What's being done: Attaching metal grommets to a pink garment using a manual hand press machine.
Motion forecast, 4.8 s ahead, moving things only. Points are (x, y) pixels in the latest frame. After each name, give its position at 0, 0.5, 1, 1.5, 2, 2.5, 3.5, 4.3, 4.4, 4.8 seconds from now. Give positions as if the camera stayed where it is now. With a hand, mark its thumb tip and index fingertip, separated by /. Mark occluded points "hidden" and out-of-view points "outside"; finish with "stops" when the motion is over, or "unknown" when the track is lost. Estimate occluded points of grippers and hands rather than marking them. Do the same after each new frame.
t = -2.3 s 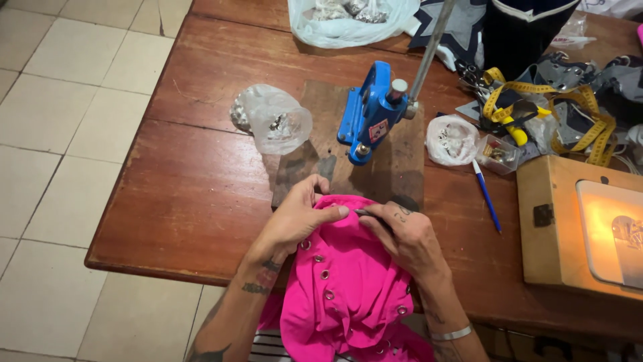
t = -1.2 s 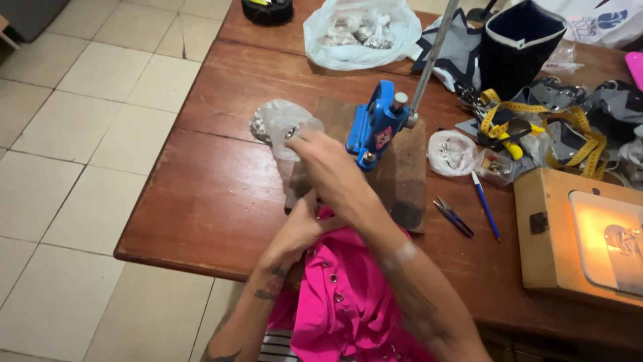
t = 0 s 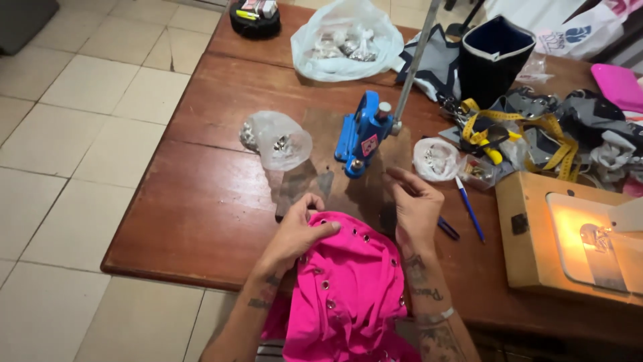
pink garment with grommets: (347, 289) (343, 284) (344, 285) (343, 286) (347, 265) (350, 248) stops
left hand: (340, 225)/(323, 208) (343, 224)/(325, 207) (342, 225)/(325, 208) (347, 219)/(330, 201) (335, 173)/(337, 177) (340, 143)/(340, 148) (362, 166)/(358, 151) stops
right hand: (379, 177)/(387, 167) (356, 160)/(379, 144) (352, 162)/(384, 135) (369, 215)/(361, 216) (357, 183)/(359, 182) (367, 149)/(367, 152) stops

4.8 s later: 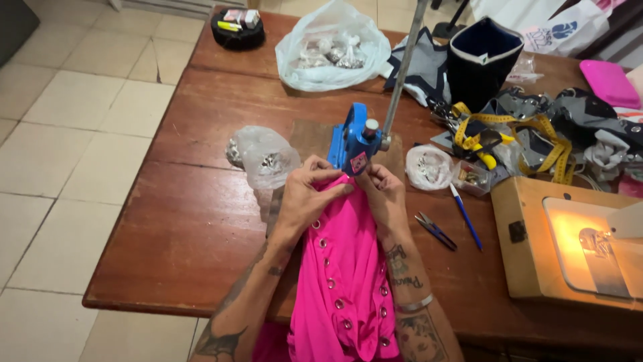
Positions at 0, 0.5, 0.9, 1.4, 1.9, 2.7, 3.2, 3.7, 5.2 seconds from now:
right hand: (355, 169)/(356, 173) (354, 172)/(358, 172) (411, 166)/(410, 160) (423, 167)/(421, 160) (422, 168)/(423, 163) (439, 156)/(443, 155) (422, 168)/(422, 163) (419, 158)/(417, 159) (360, 155)/(366, 162)

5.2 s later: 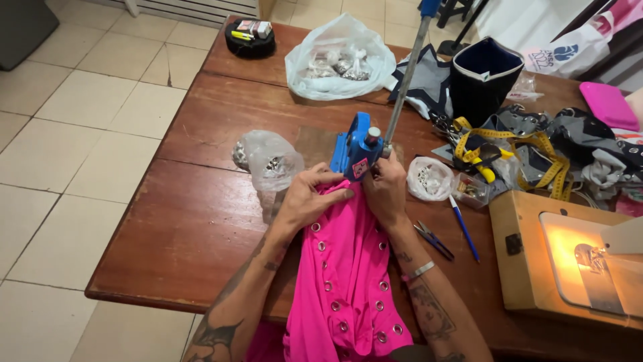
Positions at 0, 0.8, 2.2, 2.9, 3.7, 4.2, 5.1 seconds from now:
pink garment with grommets: (343, 274) (341, 274) (340, 274) (343, 277) (344, 323) (331, 259) (344, 306)
metal lever of the blue hand press: (411, 68) (411, 68) (411, 68) (416, 63) (388, 228) (375, 207) (380, 197)
left hand: (351, 193)/(350, 180) (350, 191)/(350, 181) (348, 199)/(348, 168) outside (417, 284)/(413, 295) (366, 227)/(341, 247) (406, 264)/(397, 278)
right hand: (360, 161)/(366, 169) (353, 183)/(356, 181) (343, 189)/(356, 184) (349, 184)/(351, 182) (376, 186)/(377, 201) (350, 187)/(364, 179) (352, 184)/(369, 182)

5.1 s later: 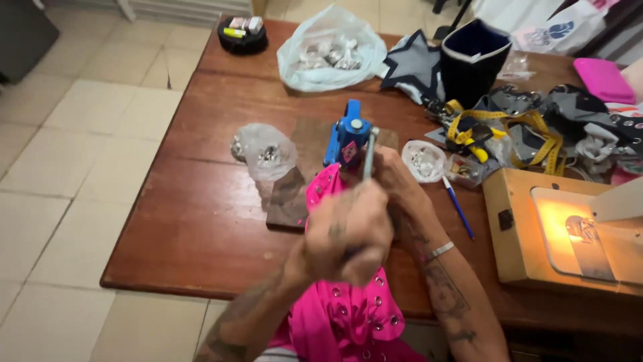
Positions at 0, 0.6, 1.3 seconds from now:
pink garment with grommets: (342, 287) (343, 262) (341, 268)
metal lever of the blue hand press: (367, 179) (392, 55) (393, 58)
left hand: (382, 233)/(378, 248) outside (327, 165)/(328, 166)
right hand: (346, 171)/(362, 169) (345, 175)/(347, 169) (362, 169)/(357, 172)

